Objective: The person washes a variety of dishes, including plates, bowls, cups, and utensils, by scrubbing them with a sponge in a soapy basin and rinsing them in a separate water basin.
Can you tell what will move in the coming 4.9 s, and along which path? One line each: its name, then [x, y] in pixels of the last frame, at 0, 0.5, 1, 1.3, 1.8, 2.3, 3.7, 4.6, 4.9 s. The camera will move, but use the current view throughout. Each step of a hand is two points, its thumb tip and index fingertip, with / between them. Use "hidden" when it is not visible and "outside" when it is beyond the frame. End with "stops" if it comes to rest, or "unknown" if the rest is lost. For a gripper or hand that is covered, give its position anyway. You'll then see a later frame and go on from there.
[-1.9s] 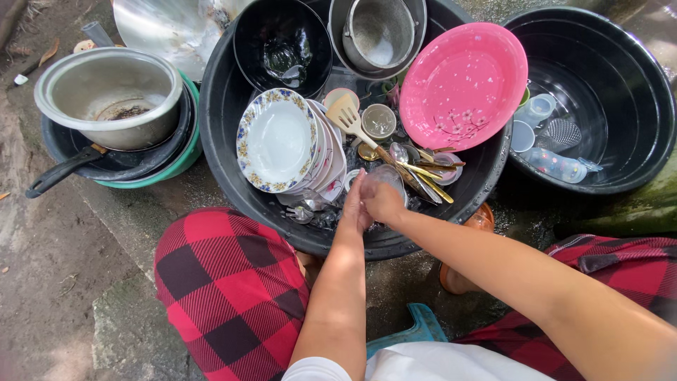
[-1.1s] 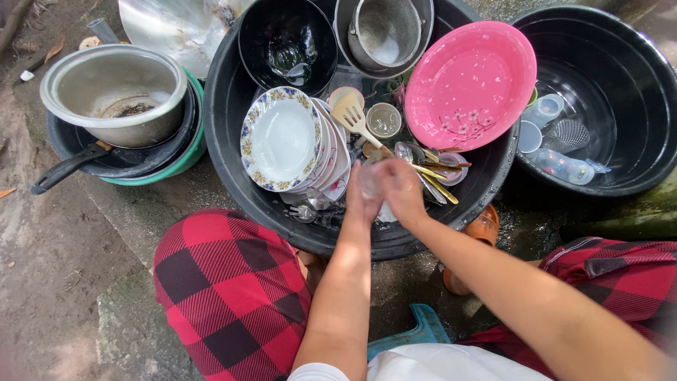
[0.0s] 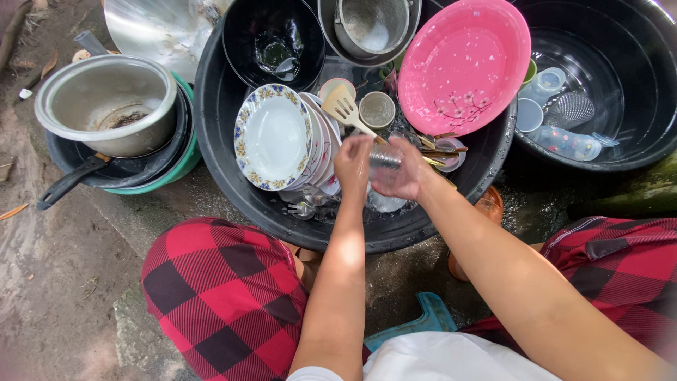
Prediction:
clear textured drinking glass: [383, 161] [379, 189] [371, 191] [371, 190] [386, 159] [363, 152] [654, 82] [611, 121] [612, 116]
left hand: [374, 142]/[370, 141] [361, 180]/[358, 184] [359, 172]/[369, 175] [358, 172]/[371, 175] [371, 143]/[369, 147] [352, 140]/[372, 141] [567, 120]/[573, 106] [487, 136]/[495, 127] [406, 151]/[375, 154]
right hand: [391, 140]/[379, 149] [375, 173]/[377, 184] [379, 210]/[370, 204] [377, 213]/[363, 202] [403, 147]/[396, 149] [356, 154]/[357, 128] [650, 69]/outside [623, 104]/[649, 103] [628, 30]/[637, 11]

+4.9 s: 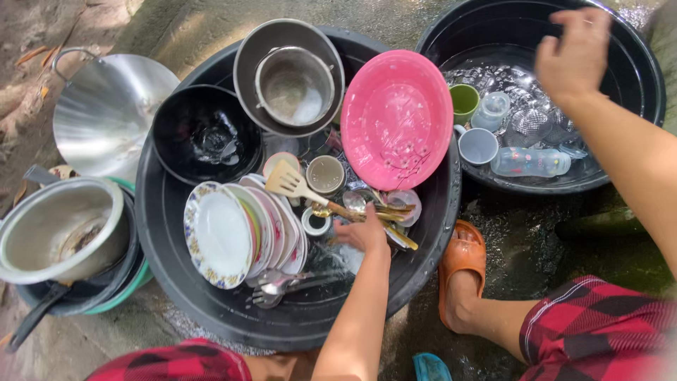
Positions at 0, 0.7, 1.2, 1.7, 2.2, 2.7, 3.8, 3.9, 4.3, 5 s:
clear textured drinking glass: [573, 122] [562, 113] stops
cream slotted spatula with wooden handle: [322, 200] [313, 219] [322, 239] [312, 261] [299, 268] [287, 274] [277, 275] stops
bunch of gold and silver cutlery: [391, 222] [382, 219] [372, 227] [328, 261] [302, 273] [254, 309] stops
pink baby bottle ring: [403, 207] [403, 207] [403, 207] [403, 207] [403, 207] [403, 207] [389, 207] [392, 211] hidden hidden
clear plastic bottle cap: hidden [403, 197] [403, 197] [403, 197] [403, 197] [403, 197] [386, 208] [361, 230] [360, 229] [351, 223]
left hand: [368, 207]/[339, 216] [335, 242]/[328, 244] [336, 266]/[328, 264] [312, 292]/[315, 293] [307, 276]/[306, 268] [318, 244]/[318, 239] [344, 249]/[341, 246] [351, 235]/[348, 235] [349, 237]/[341, 223] [340, 231]/[332, 219]
right hand: [551, 57]/[554, 39] [372, 218]/[365, 195] [374, 220]/[370, 199] [371, 250]/[370, 236] [328, 255]/[321, 257] [374, 225]/[376, 214] [382, 223]/[389, 215] [371, 240]/[372, 230] [375, 218]/[378, 215] [372, 217]/[386, 216]

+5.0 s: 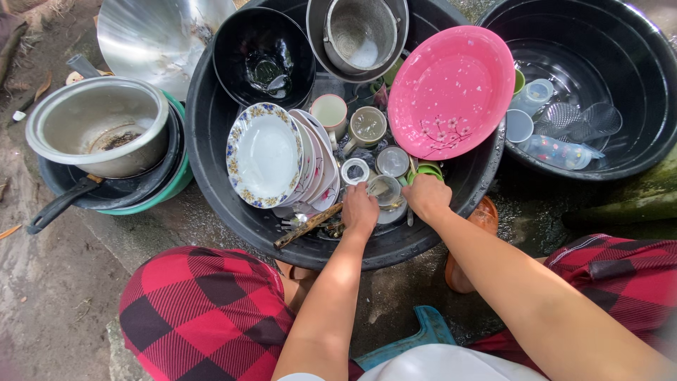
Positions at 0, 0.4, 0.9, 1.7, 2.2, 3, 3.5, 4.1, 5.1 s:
mint green mug with lettering: [392, 162] [392, 162] [393, 162] [387, 181] [380, 187] [370, 189] [375, 165] [364, 167] [405, 165]
lime green plastic cup: [428, 174] [425, 197] stops
white baby bottle ring: [355, 171] [355, 174] [353, 188] stops
left hand: [372, 197]/[365, 185] [364, 190]/[361, 177] [372, 209]/[369, 207] [363, 162]/[378, 169] [359, 164]/[373, 174] [355, 166]/[372, 173] [368, 146]/[352, 140] [340, 151]/[350, 146] [389, 135]/[388, 141]
right hand: [406, 189]/[418, 191] [384, 197]/[389, 200] [388, 181]/[387, 178] [361, 200]/[366, 194] [362, 202]/[362, 196] [372, 206]/[372, 201] [404, 149]/[385, 147] [356, 172]/[373, 139] [404, 153]/[395, 170]

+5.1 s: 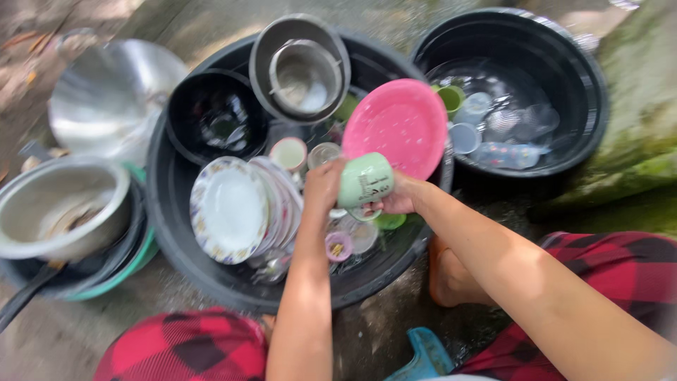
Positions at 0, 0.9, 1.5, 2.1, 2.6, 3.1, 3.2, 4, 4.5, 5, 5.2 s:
pink plate with blossom print: [396, 129] [396, 129] [414, 125] [399, 107] [337, 115] [235, 177] [227, 188] stops
mint green mug with lettering: [365, 181] [524, 64] [506, 89] [500, 92] stops
lime green plastic cup: [390, 219] [390, 219] [390, 219] [390, 219] [390, 219] [390, 219] [390, 219] [391, 213] [361, 188] [343, 189] [343, 188]
left hand: [344, 156]/[346, 162] [455, 123]/[458, 121] [470, 125]/[452, 95] [411, 129]/[407, 97] [350, 178]/[362, 143] [262, 247]/[254, 228] [259, 255]/[249, 235] [365, 210]/[361, 197] [348, 191]/[347, 189] [339, 206]/[338, 201] [335, 205]/[338, 204]
right hand: [362, 170]/[357, 188] [543, 66]/[540, 63] [517, 86]/[522, 85] [505, 44]/[517, 28] [383, 53]/[374, 72] [248, 137]/[249, 146] [242, 152]/[243, 160] [386, 191]/[387, 188] [352, 177]/[350, 176] [351, 193]/[341, 183] [355, 197]/[341, 186]

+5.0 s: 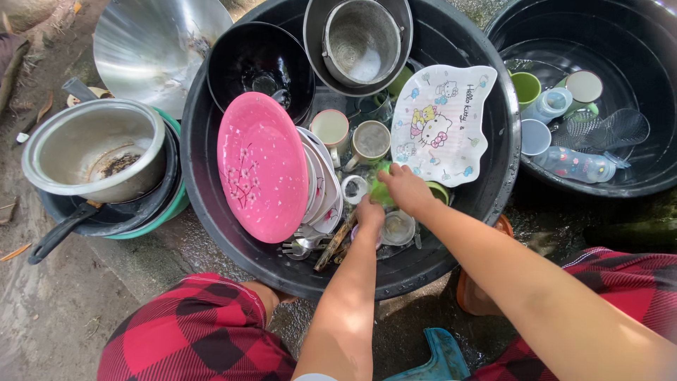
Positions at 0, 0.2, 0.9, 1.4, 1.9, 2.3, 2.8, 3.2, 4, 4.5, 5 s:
lime green plastic cup: [384, 185] [384, 185] [389, 192] [392, 200] [383, 181] [377, 194] [387, 173] [384, 193] [386, 199] [416, 185] [557, 134]
left hand: [374, 200]/[374, 194] [371, 198]/[373, 196] [369, 171]/[388, 173] [373, 172]/[385, 177] [362, 157]/[360, 156] [365, 175]/[371, 171] [372, 159]/[373, 160] [382, 199]/[375, 187] [368, 186]/[378, 186] [401, 169]/[410, 166] [420, 170]/[425, 164]
right hand: [392, 191]/[382, 178] [396, 196]/[382, 181] [394, 218]/[384, 200] [395, 217]/[385, 205] [432, 170]/[417, 166] [392, 151]/[379, 161] [402, 137]/[393, 141] [384, 179]/[388, 176] [396, 179]/[390, 182] [432, 161]/[409, 172] [557, 128]/[562, 137]

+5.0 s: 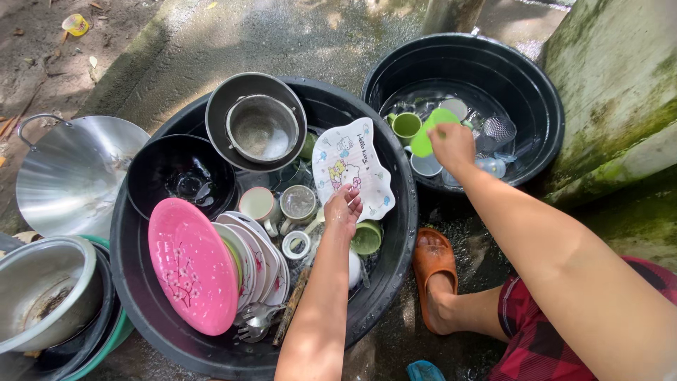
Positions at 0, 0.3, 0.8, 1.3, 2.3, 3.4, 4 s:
lime green plastic cup: [433, 132] [448, 147] [417, 148] stops
olive green mug: [366, 237] [366, 237] [359, 221] [355, 212] [316, 237] [302, 220] [291, 213]
left hand: [345, 190]/[349, 184] [344, 199]/[345, 198] [359, 255]/[361, 241] [351, 255]/[353, 250] [295, 230]/[316, 226] [292, 218]/[306, 213] [277, 205]/[287, 200]
right hand: [430, 128]/[438, 133] [438, 150]/[444, 143] [355, 244]/[357, 241] [364, 227]/[364, 224] [322, 257]/[314, 249] [297, 234]/[311, 231] [310, 186]/[310, 184]

